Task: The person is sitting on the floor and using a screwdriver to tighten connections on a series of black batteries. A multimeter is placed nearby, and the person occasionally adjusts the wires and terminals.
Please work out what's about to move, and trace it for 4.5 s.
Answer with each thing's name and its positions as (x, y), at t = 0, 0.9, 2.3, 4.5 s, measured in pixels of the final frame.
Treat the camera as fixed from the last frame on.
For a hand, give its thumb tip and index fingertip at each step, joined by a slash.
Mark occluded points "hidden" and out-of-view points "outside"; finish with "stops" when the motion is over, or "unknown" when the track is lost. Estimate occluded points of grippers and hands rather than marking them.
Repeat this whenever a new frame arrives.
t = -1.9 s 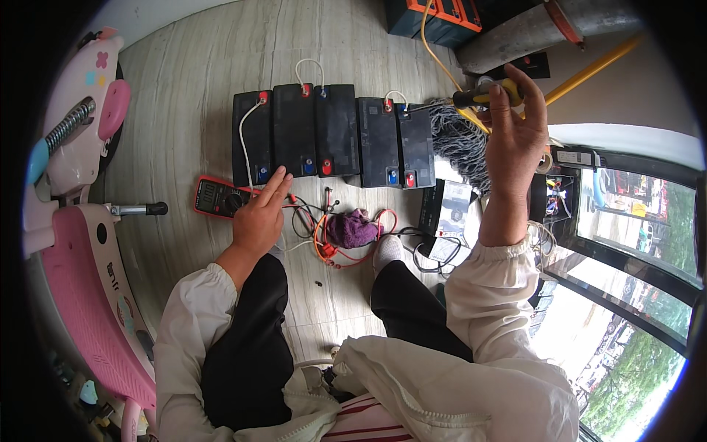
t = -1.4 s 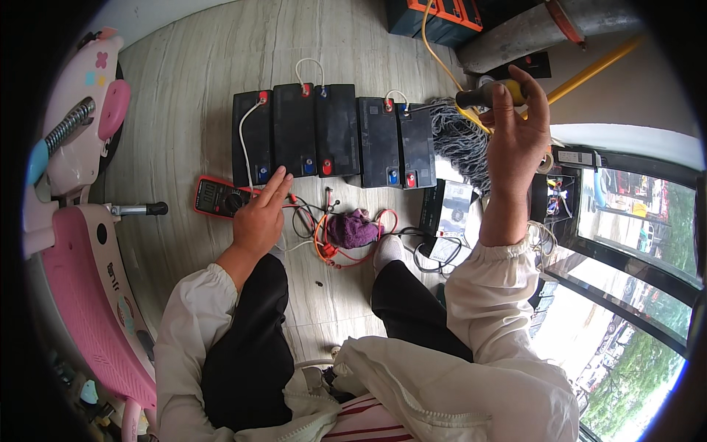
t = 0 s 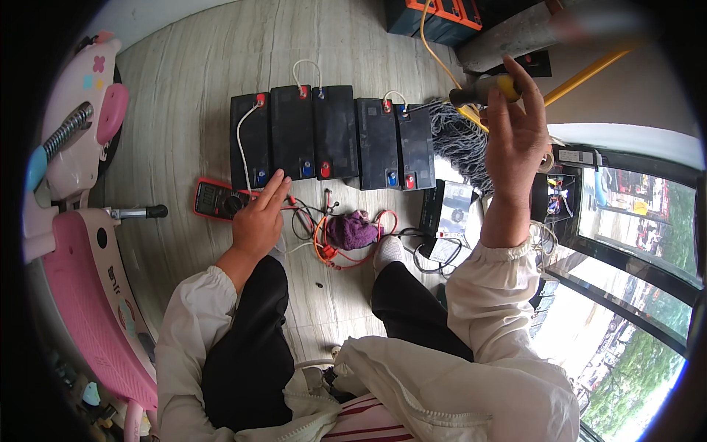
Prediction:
left hand: (272, 209)/(289, 180) (283, 187)/(289, 170) (306, 134)/(298, 107) (303, 135)/(297, 108)

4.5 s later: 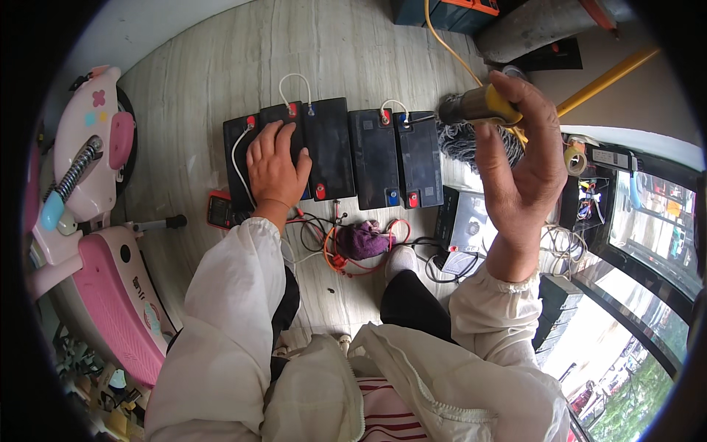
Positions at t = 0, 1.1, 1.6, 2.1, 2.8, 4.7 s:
right hand: (483, 119)/(496, 83) (479, 121)/(495, 80) (486, 116)/(490, 77) (488, 118)/(500, 75) (483, 121)/(492, 81) (493, 130)/(492, 84)

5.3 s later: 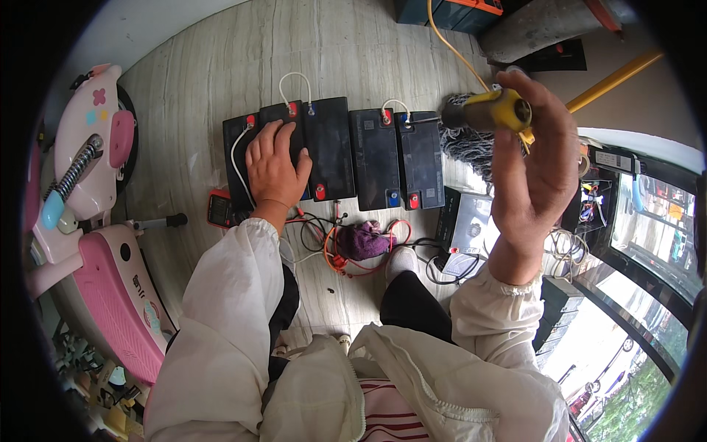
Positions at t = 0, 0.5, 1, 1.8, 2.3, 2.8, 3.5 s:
right hand: (495, 131)/(510, 85) (488, 122)/(509, 82) (485, 120)/(513, 77) (496, 124)/(503, 81) (494, 126)/(517, 83) (499, 128)/(513, 91) (492, 131)/(509, 85)

